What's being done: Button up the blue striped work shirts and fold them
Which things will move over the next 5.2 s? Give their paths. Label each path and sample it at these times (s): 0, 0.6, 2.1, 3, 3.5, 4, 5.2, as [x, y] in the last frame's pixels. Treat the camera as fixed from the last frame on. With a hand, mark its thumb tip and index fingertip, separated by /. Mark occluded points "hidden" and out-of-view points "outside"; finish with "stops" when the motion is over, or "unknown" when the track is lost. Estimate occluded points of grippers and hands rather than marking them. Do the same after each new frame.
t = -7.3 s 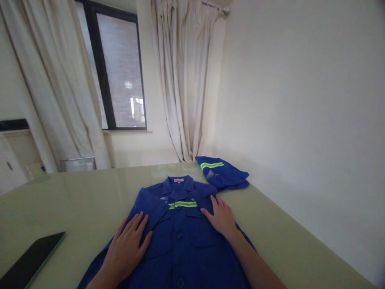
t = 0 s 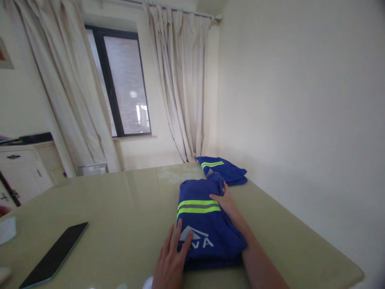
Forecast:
blue striped work shirt: [206, 222] [216, 222] [218, 168] [218, 168] [218, 168] [218, 166] [177, 204]
left hand: [171, 259]/[192, 232] [207, 279]/[215, 282] [176, 216]/[175, 230] [183, 228]/[181, 242] [182, 229]/[179, 243] [183, 231]/[177, 246] [178, 231]/[185, 222]
right hand: [213, 193]/[218, 179] [185, 236]/[194, 221] [177, 218]/[176, 208] [178, 219]/[176, 208] [177, 220]/[176, 209] [209, 181]/[210, 180] [205, 196]/[201, 193]

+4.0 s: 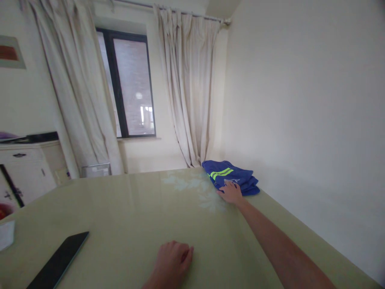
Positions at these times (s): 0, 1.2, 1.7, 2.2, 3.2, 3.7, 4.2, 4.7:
blue striped work shirt: [229, 174] [186, 217] [167, 221] [178, 230] [183, 237] [175, 249] [174, 256] [180, 244]
left hand: [192, 248]/[185, 266] [186, 249]/[194, 238] [136, 227]/[139, 219] [123, 224]/[118, 207] [159, 233]/[160, 229] [96, 237]/[110, 233] outside/[153, 272] [158, 227]/[154, 220]
right hand: [218, 191]/[219, 188] [216, 209]/[211, 205] [203, 240]/[198, 220] [215, 230]/[214, 234] [225, 209]/[222, 210] [252, 230]/[251, 236] outside/[205, 267] [204, 207]/[206, 196]

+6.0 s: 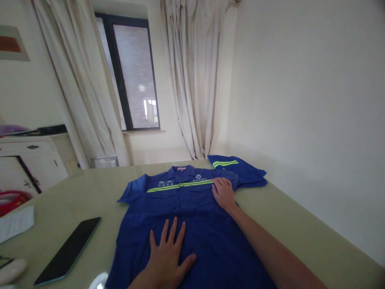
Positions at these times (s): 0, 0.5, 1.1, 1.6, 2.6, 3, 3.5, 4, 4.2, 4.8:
blue striped work shirt: [183, 221] [186, 208] [184, 208] [183, 208] [183, 208] [183, 209] [182, 212] [182, 215] stops
left hand: [195, 253]/[185, 223] [176, 206]/[179, 199] [187, 226]/[185, 239] [187, 223]/[183, 236] [190, 224]/[191, 233] [194, 228]/[195, 239] [184, 250]/[187, 253] [182, 221]/[182, 230] [187, 222]/[184, 230] [184, 221]/[188, 231]
right hand: [214, 185]/[209, 181] [193, 221]/[194, 205] [193, 259]/[194, 246] [192, 237]/[189, 238] [188, 234]/[191, 237] [191, 236]/[194, 237] [194, 224]/[189, 215] [188, 232]/[188, 233] [188, 229]/[188, 231] [189, 229]/[191, 229]

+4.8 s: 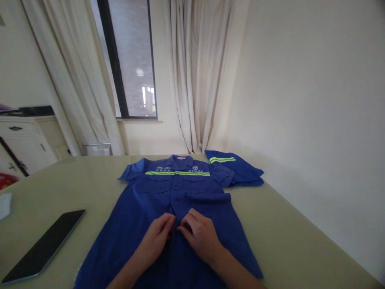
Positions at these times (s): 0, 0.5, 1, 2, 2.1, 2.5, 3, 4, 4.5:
blue striped work shirt: [174, 212] [179, 216] [178, 220] [177, 214] [177, 215] [178, 218] [176, 224] stops
left hand: [175, 218]/[178, 228] [179, 232]/[186, 236] [173, 215]/[174, 210] [177, 209]/[179, 218] [177, 208]/[179, 217] [174, 203]/[180, 208] [181, 236]/[190, 225] [174, 200]/[177, 204] [177, 206]/[183, 201]
right hand: [179, 227]/[182, 226] [186, 222]/[182, 220] [184, 215]/[182, 216] [180, 218]/[180, 220] [181, 218]/[179, 220] [182, 214]/[185, 213] [184, 205]/[182, 200] [179, 205]/[178, 207] [184, 206]/[178, 194]

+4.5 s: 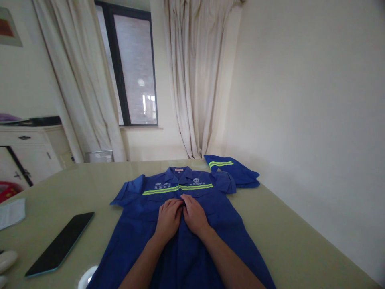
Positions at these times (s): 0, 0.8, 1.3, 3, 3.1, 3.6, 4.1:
left hand: [179, 207]/[184, 203] [176, 197]/[177, 199] [176, 195]/[178, 196] [177, 192]/[180, 193] [179, 196]/[182, 192] [179, 207]/[189, 205] [181, 232]/[186, 236]
right hand: [185, 207]/[180, 197] [182, 200]/[181, 199] [182, 198]/[180, 200] [182, 192]/[183, 193] [183, 192]/[182, 187] unknown

